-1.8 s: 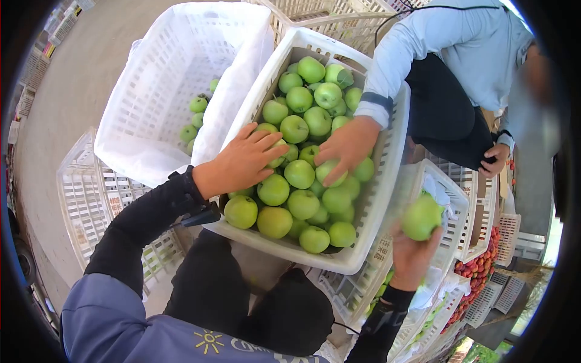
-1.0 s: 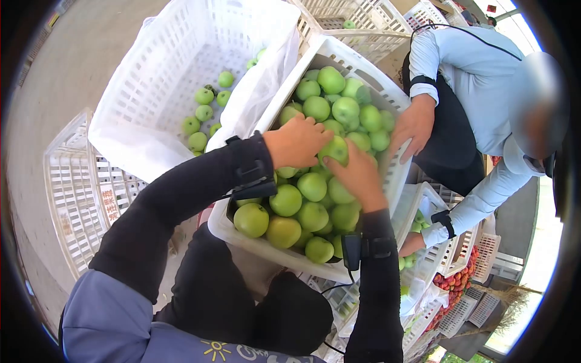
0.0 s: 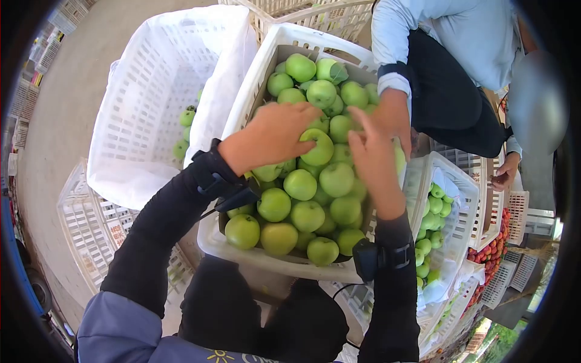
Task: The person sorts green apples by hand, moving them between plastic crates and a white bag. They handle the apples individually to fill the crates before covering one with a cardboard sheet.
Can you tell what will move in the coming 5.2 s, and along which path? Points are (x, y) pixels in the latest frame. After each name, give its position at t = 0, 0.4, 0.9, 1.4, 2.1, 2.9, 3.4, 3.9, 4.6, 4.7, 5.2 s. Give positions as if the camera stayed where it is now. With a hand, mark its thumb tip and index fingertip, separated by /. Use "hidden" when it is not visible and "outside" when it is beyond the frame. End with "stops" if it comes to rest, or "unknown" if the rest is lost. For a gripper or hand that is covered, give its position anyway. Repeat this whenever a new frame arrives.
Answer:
green apple: (316, 147) (321, 146) (354, 129) (350, 129) (344, 130) stops
green apple: (342, 128) (339, 119) (455, 205) (438, 259) hidden hidden hidden hidden hidden hidden hidden
green apple: hidden hidden hidden hidden hidden hidden (403, 270) (435, 245) (307, 139) (308, 137) (313, 136)
left hand: (307, 147)/(314, 114) (315, 160)/(326, 129) (347, 142)/(359, 116) (340, 132)/(351, 105) (266, 134)/(276, 109) (262, 132)/(272, 114) (264, 135)/(271, 117) (285, 143)/(292, 123) (285, 155)/(291, 126) (287, 152)/(293, 122) (327, 114)/(335, 93)
right hand: (348, 135)/(349, 113) (338, 131)/(341, 106) (453, 211)/(465, 193) (449, 262)/(442, 254) (415, 225)/(424, 221) (439, 286)/(441, 277) (397, 281)/(411, 261) (431, 263)/(445, 232) (309, 152)/(304, 120) (311, 152)/(308, 119) (440, 238)/(452, 222)

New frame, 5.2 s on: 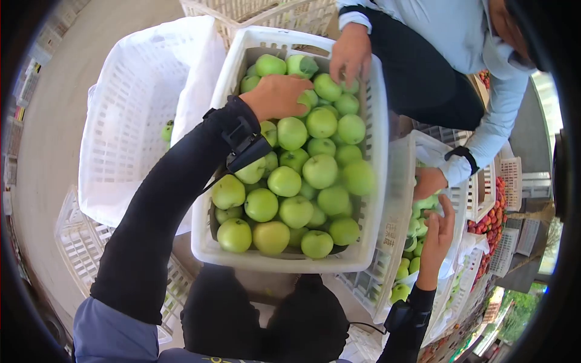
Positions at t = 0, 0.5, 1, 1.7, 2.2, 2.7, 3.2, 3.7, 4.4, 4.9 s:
green apple: hidden hidden (427, 241) (398, 263) (412, 261) (435, 204) (284, 103) hidden hidden hidden
left hand: (300, 109)/(307, 88) (314, 73)/(314, 70) (421, 233)/(443, 208) (241, 138)/(249, 115) (248, 121)/(256, 101) (269, 119)/(281, 96) (257, 112)/(271, 89) (258, 104)/(270, 83) (277, 114)/(292, 89) (296, 145)/(308, 125)
right hand: (433, 215)/(443, 196) (448, 245)/(447, 237) (442, 240)/(426, 230) (392, 263)/(396, 254) (393, 262)/(404, 253) (454, 206)/(432, 182) (276, 115)/(281, 90) (263, 98)/(274, 85) (278, 128)/(283, 96) (434, 212)/(437, 198)

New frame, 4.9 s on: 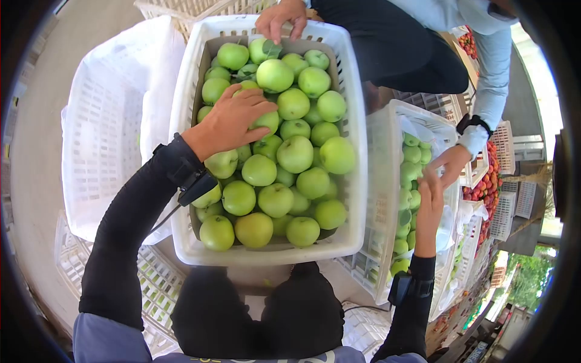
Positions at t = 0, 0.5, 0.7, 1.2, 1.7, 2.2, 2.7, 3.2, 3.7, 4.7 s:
green apple: (275, 75) (275, 75) (267, 73) (258, 83) (261, 84) (264, 84) (264, 83) (273, 85) (265, 83) (265, 83)
left hand: (264, 130)/(274, 107) (257, 94)/(249, 76) (257, 99)/(244, 82) (247, 102)/(240, 81) (234, 138)/(234, 99) (246, 154)/(253, 114) (253, 83)/(260, 60) (277, 84)/(271, 67) (221, 64)/(225, 43) (241, 80)/(240, 52)
right hand: (424, 184)/(426, 168) (294, 94)/(296, 66) (262, 79)/(267, 57) (252, 76)/(264, 69) (242, 87)/(246, 69) (293, 62)/(284, 52) (307, 77)/(307, 63) (296, 72)/(297, 58) (306, 73)/(308, 52) (328, 113)/(330, 76)

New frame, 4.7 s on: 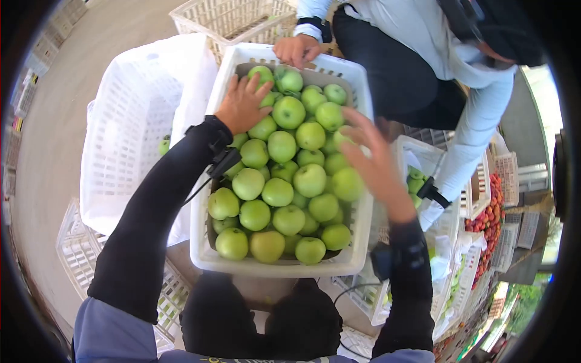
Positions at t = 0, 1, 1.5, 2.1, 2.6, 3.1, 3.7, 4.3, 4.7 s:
left hand: (268, 108)/(269, 81) (231, 122)/(240, 97) (234, 134)/(237, 107) (237, 141)/(236, 112) (236, 143)/(234, 118) (237, 145)/(234, 124) (236, 147)/(234, 128) (254, 130)/(256, 111) (311, 99)/(314, 82)
right hand: (344, 148)/(348, 115) (422, 256)/(425, 247) (402, 279)/(411, 266) (414, 249)/(419, 236) (310, 94)/(309, 84) (314, 83)/(308, 86) (331, 82)/(333, 73) (321, 73)/(334, 87) (323, 75)/(329, 82)

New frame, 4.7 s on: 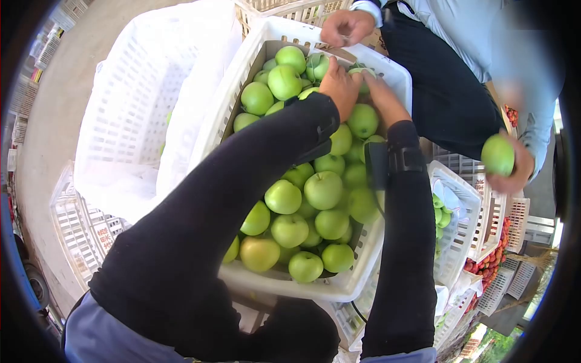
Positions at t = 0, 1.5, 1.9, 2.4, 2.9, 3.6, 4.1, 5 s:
large green apple: (364, 204) (364, 204) (364, 204) (363, 201) (362, 199) (344, 208) (332, 214) (365, 150)
left hand: (343, 95)/(351, 76) (336, 111)/(348, 87) (324, 108)/(338, 86) (180, 192)/(176, 158) (186, 188)/(180, 156) unknown
right hand: (362, 70)/(366, 80) (353, 111)/(366, 93) (355, 119)/(368, 99) (323, 179)/(333, 155) (351, 208)/(364, 176) (399, 276)/(422, 267) (331, 213)/(349, 192) (362, 161)/(372, 135)

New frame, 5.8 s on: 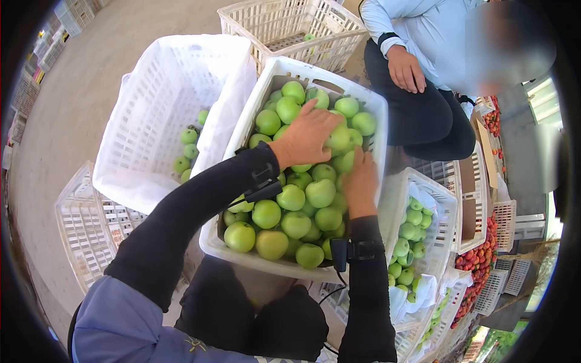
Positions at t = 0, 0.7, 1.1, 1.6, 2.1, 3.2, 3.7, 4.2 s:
large green apple: (338, 138) (276, 153) (271, 156) (280, 30) hidden hidden hidden hidden
left hand: (325, 149)/(339, 118) (256, 176)/(256, 124) (250, 163)/(266, 131) (284, 41)/(276, 17) (286, 54)/(284, 44) (312, 149)/(331, 125) (283, 128)/(293, 107) (324, 129)/(333, 115)
right hand: (346, 174)/(358, 148) (282, 161)/(274, 131) (273, 159)/(275, 131) (364, 160)/(382, 135) (367, 172)/(379, 149) (348, 148)/(357, 128) (357, 123)/(362, 114) (349, 126)/(352, 115)

